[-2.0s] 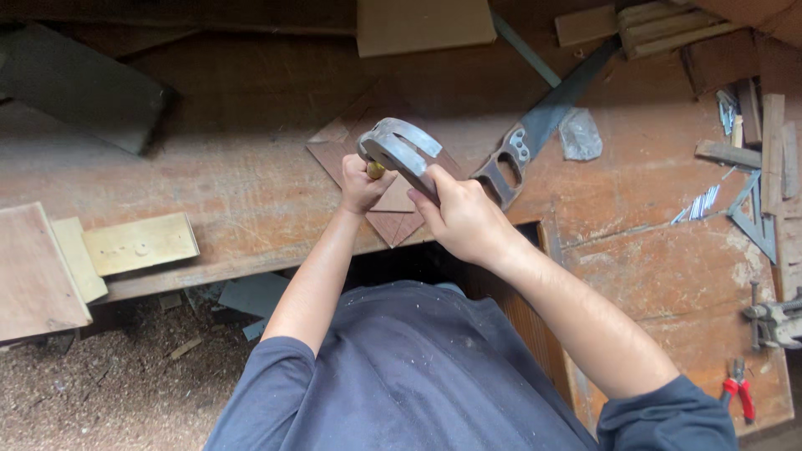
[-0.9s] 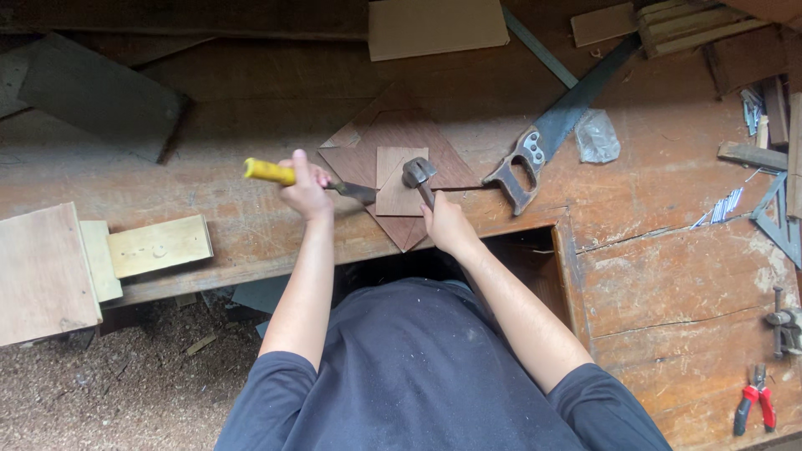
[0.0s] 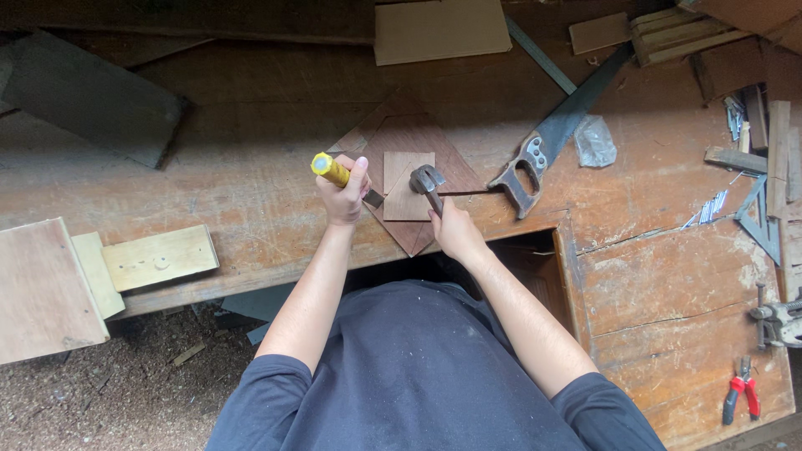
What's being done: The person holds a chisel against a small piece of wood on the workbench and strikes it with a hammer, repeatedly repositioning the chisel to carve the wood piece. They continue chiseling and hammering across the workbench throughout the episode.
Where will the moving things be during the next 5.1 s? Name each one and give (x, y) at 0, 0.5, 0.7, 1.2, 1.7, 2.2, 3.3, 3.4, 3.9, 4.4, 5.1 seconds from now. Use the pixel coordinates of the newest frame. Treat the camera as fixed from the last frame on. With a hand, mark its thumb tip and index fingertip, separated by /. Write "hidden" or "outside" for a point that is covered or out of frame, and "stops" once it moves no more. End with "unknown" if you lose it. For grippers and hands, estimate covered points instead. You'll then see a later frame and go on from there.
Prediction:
claw hammer with wooden handle: (430, 189) (429, 189) (429, 190) (429, 189) (522, 126) (416, 191) (427, 177) (433, 170) (665, 121) (439, 159) (447, 156)
yellow-handled chisel: (341, 177) (355, 175) (354, 176) (382, 175) (393, 176) (371, 190) (387, 182) (391, 180) (402, 171) (398, 180) (406, 175)
left hand: (365, 156)/(359, 173) (381, 160)/(377, 179) (380, 163)/(376, 179) (405, 164)/(393, 178) (414, 165)/(404, 174) (411, 182)/(408, 179) (414, 176)/(412, 166) (414, 173)/(411, 163) (422, 167)/(413, 173) (421, 173)/(414, 173) (429, 172)/(422, 172)
right hand: (428, 208)/(437, 199) (427, 208)/(437, 202) (427, 208)/(438, 203) (426, 206)/(436, 199) (523, 182)/(508, 178) (431, 229)/(438, 219) (438, 216)/(445, 205) (436, 211)/(444, 198) (586, 192)/(572, 185) (445, 205)/(455, 193) (451, 199)/(457, 189)

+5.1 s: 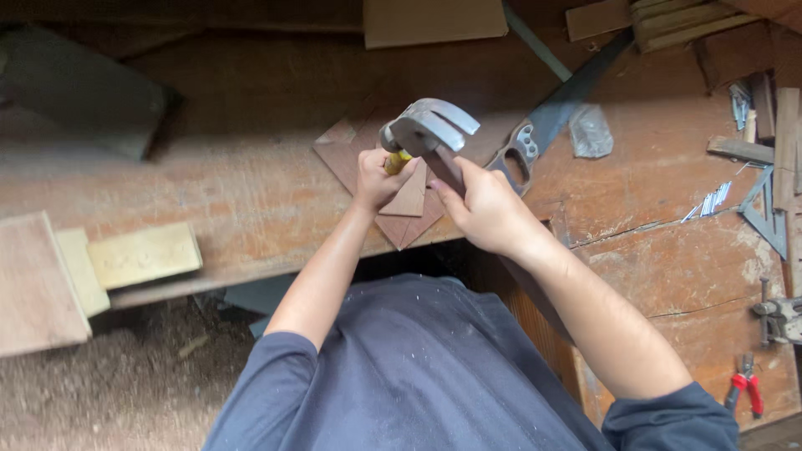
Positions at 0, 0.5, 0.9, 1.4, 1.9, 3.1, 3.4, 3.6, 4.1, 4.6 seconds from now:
claw hammer with wooden handle: (430, 140) (449, 154) (434, 182) (430, 180) (429, 181) (430, 177) (488, 88) (535, 62) (380, 138) (446, 95)
yellow-handled chisel: (395, 163) (378, 158) (302, 181) (330, 162) (334, 158) (376, 169) (359, 152) (351, 146) (347, 155) (362, 146)
left hand: (418, 160)/(411, 159) (403, 154)/(392, 165) (309, 150)/(307, 169) (352, 140)/(345, 158) (361, 140)/(353, 157) (397, 156)/(387, 170) (381, 141)/(376, 154) (377, 132)/(372, 145) (378, 139)/(378, 129) (383, 132)/(375, 143)
right hand: (434, 185)/(442, 175) (442, 180)/(443, 187) (431, 201)/(437, 209) (431, 199)/(447, 207) (431, 202)/(443, 209) (426, 196)/(442, 205) (490, 148)/(476, 154) (497, 152)/(472, 140) (395, 182)/(399, 165) (434, 163)/(423, 139)

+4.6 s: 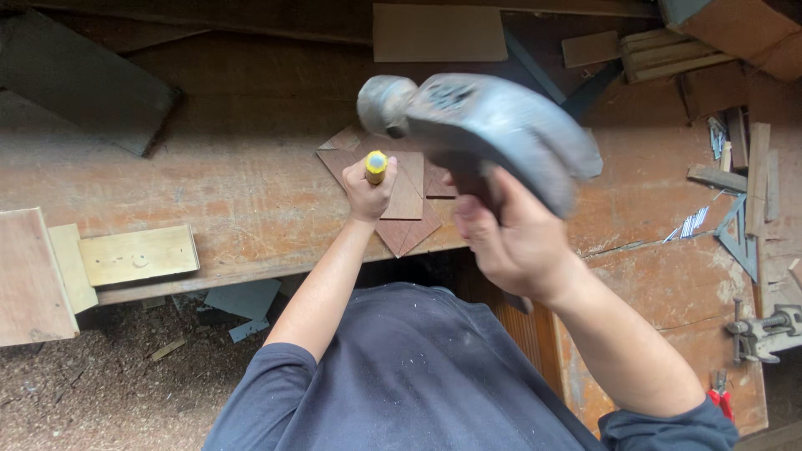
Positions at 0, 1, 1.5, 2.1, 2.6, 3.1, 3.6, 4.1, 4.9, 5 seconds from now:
claw hammer with wooden handle: (469, 144) (431, 204) (427, 207) (428, 207) (427, 209) (427, 210) (430, 208) (525, 139) (426, 165) (466, 148)
yellow-handled chisel: (375, 169) (367, 173) (331, 168) (305, 179) (338, 166) (350, 160) (361, 167) (372, 171) (377, 175) (377, 174)
left hand: (394, 158)/(386, 167) (397, 174)/(385, 186) (358, 153)/(345, 166) (314, 153)/(305, 171) (363, 155)/(352, 166) (379, 154)/(370, 167) (386, 155)/(380, 171) (392, 159)/(382, 172) (399, 166)/(387, 172) (397, 163)/(386, 175)
right hand: (455, 201)/(445, 178) (432, 221)/(443, 225) (429, 224)/(440, 228) (432, 226)/(443, 230) (431, 228)/(441, 233) (431, 229)/(441, 232) (434, 227)/(444, 231) (511, 203)/(497, 183) (443, 212)/(440, 188) (473, 211)/(461, 189)

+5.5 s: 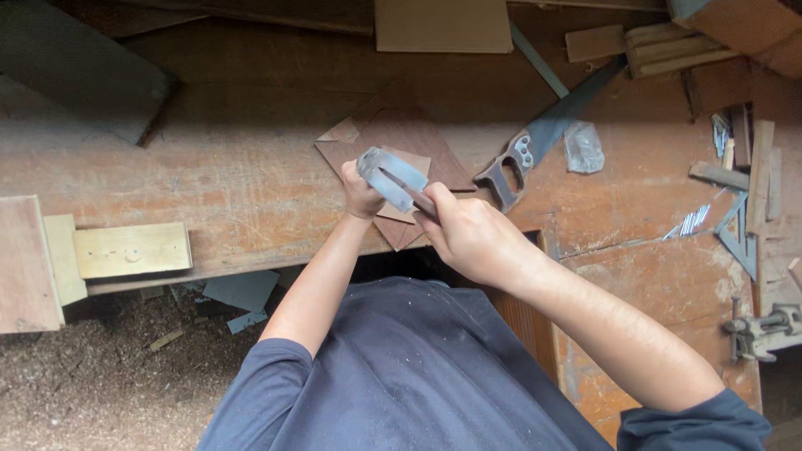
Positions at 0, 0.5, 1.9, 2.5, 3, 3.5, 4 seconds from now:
claw hammer with wooden handle: (403, 188) (472, 135) (427, 156) (550, 102) (424, 157) (569, 124) (423, 173)
right hand: (421, 218)/(433, 205) (471, 201)/(472, 189) (438, 197)/(445, 187) (543, 180)/(517, 151) (437, 202)/(443, 190) (537, 199)/(522, 171) (436, 211)/(445, 192)

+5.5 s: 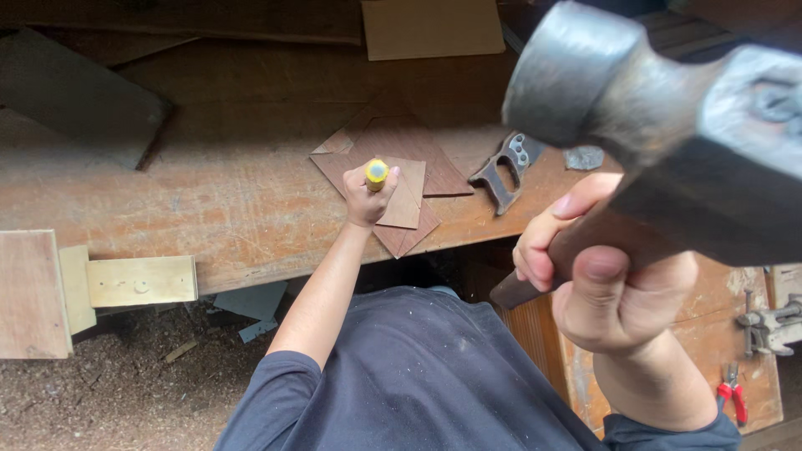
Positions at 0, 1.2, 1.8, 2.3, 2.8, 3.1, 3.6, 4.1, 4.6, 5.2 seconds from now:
claw hammer with wooden handle: (683, 175) (417, 203) (434, 201) (423, 214) (425, 213) (425, 215) (421, 217) (422, 218) (422, 220) (420, 214)
yellow-handled chisel: (375, 177) (379, 162) (354, 186) (294, 199) (322, 186) (342, 173) (345, 174) (355, 165) (322, 182) (317, 185)
left hand: (397, 168)/(384, 180) (402, 166)/(396, 169) (384, 173)/(374, 185) (280, 165)/(277, 184) (348, 167)/(339, 181) (371, 159)/(365, 175) (365, 153)/(365, 169) (385, 161)/(375, 179) (332, 157)/(336, 175) (336, 166)/(331, 181)
right hand: (592, 260)/(559, 207) (436, 229)/(442, 213) (431, 219)/(438, 229) (421, 229)/(430, 218) (422, 229)/(430, 224) (422, 232)/(431, 228) (419, 233)/(429, 230) (419, 233)/(429, 229) (420, 234)/(429, 225) (418, 233)/(432, 240)

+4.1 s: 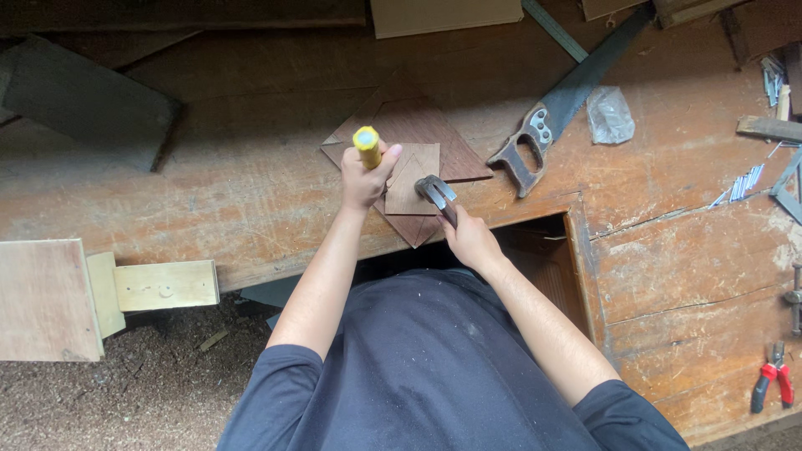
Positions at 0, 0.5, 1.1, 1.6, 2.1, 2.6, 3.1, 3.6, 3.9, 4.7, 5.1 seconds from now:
claw hammer with wooden handle: (441, 200) (442, 203) (439, 196) (433, 201) (430, 199) (429, 195) (425, 195) (423, 191) stops
yellow-handled chisel: (368, 149) (335, 169) (330, 173) (344, 156) (333, 149) (340, 149) (351, 157) (350, 152) stops
left hand: (399, 143)/(390, 162) (343, 142)/(349, 160) (348, 151)/(344, 167) (372, 145)/(363, 160) (355, 135)/(352, 150) (367, 139)/(361, 157) (377, 147)/(368, 162) (378, 158)/(369, 165) (381, 144)/(372, 156) stops
right hand: (439, 217)/(449, 212) (440, 218)/(449, 208) (438, 217)/(453, 223) (431, 220)/(446, 229) (427, 217)/(439, 221) (427, 215)/(440, 226) (425, 215)/(436, 219) (424, 210)/(434, 212) stops

